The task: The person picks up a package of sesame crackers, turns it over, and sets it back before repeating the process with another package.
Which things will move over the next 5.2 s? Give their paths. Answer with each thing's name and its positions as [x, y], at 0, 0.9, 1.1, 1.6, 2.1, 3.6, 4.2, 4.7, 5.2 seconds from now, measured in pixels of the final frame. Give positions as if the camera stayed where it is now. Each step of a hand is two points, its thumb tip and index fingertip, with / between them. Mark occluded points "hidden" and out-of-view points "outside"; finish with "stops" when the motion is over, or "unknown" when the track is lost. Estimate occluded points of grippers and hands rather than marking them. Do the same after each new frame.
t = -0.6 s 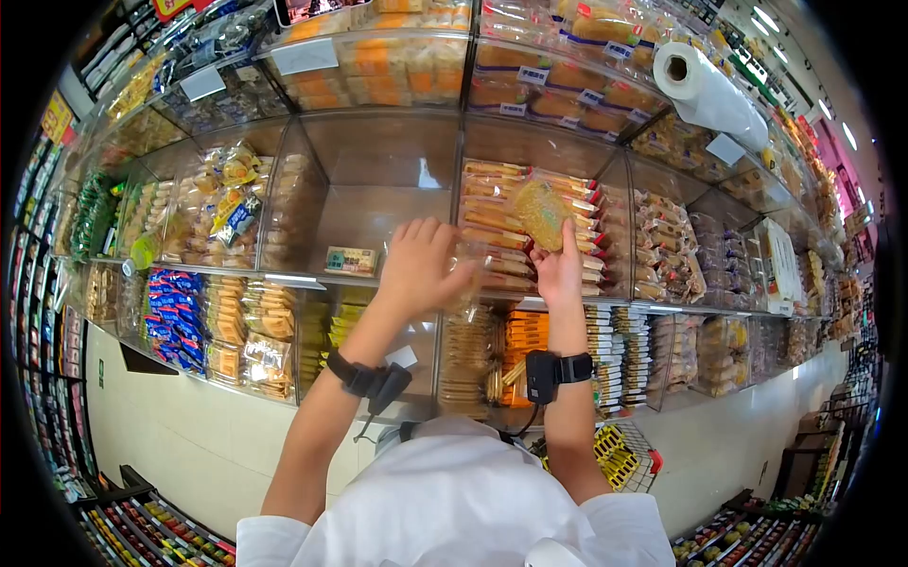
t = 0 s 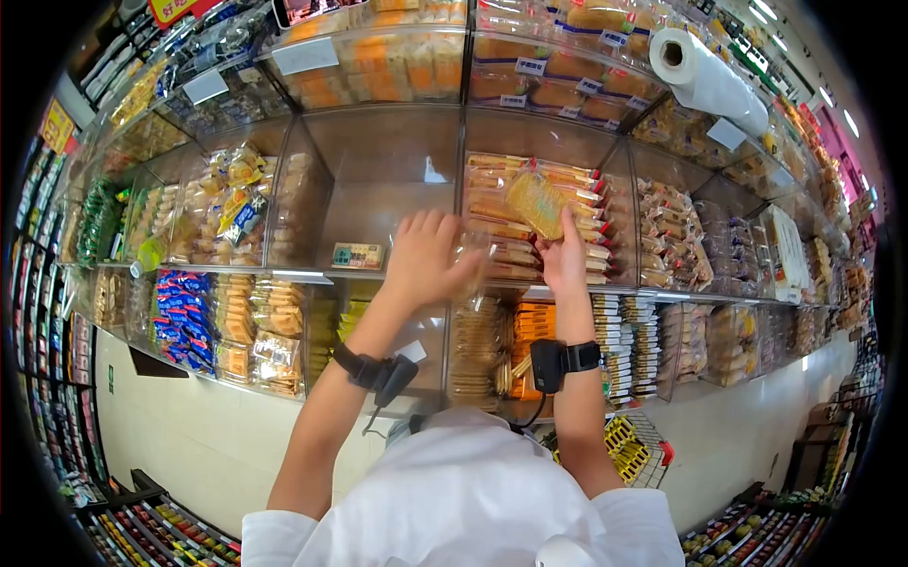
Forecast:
clear sesame cracker package: [535, 203] [459, 335] [450, 325] [453, 311] [460, 298] [447, 260] [447, 254] [445, 256] hidden
stack of sesame cracker packages: [465, 259] [460, 268] [461, 269] [459, 266] [464, 254] [449, 250] [447, 244] [445, 247] [447, 237]
left hand: [475, 256]/[457, 224] [477, 254]/[457, 223] [476, 254]/[456, 224] [476, 255]/[456, 222] [459, 259]/[460, 221] [404, 275]/[402, 245] [426, 267]/[377, 230] [421, 261]/[391, 226] [431, 272]/[394, 198]
right hand: [568, 209]/[557, 205] [486, 341]/[487, 321] [479, 335]/[477, 316] [481, 322]/[481, 304] [478, 309]/[488, 291] [462, 265]/[472, 242] [459, 267]/[481, 238] [452, 268]/[480, 239] [459, 279]/[493, 209]

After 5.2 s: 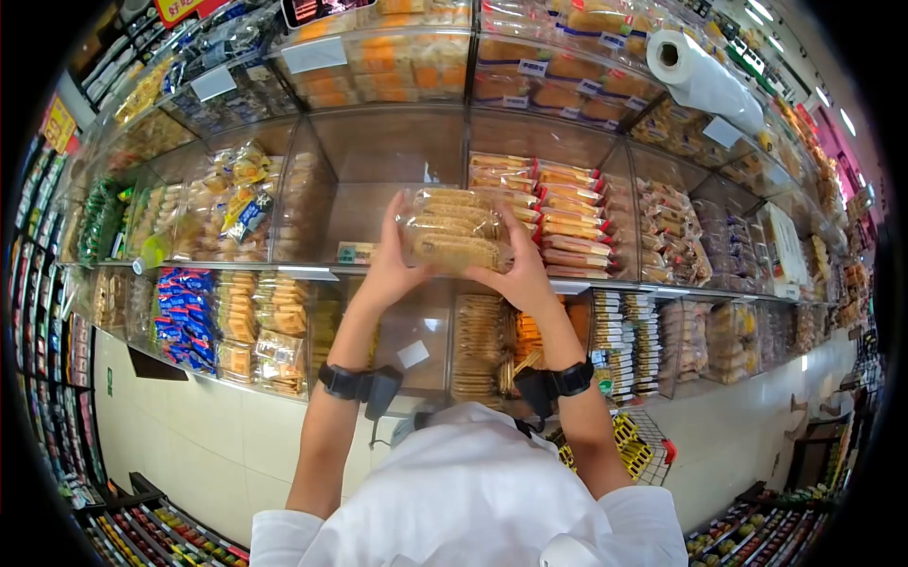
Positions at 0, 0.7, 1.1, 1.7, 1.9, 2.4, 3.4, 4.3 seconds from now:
stack of sesame cracker packages: [454, 231] [468, 229] [468, 232] [469, 233] [468, 234] [470, 236] stops
left hand: [438, 266]/[401, 194] [448, 265]/[416, 186] [454, 268]/[436, 218] [452, 268]/[436, 216] [453, 269]/[434, 220] [452, 257]/[429, 222] [447, 254]/[436, 218] [445, 253]/[430, 221]
right hand: [466, 271]/[498, 204] [469, 274]/[513, 203] [475, 274]/[512, 206] [474, 277]/[515, 212] [474, 278]/[513, 212] [482, 262]/[510, 209] [490, 253]/[507, 212] [490, 253]/[508, 211]

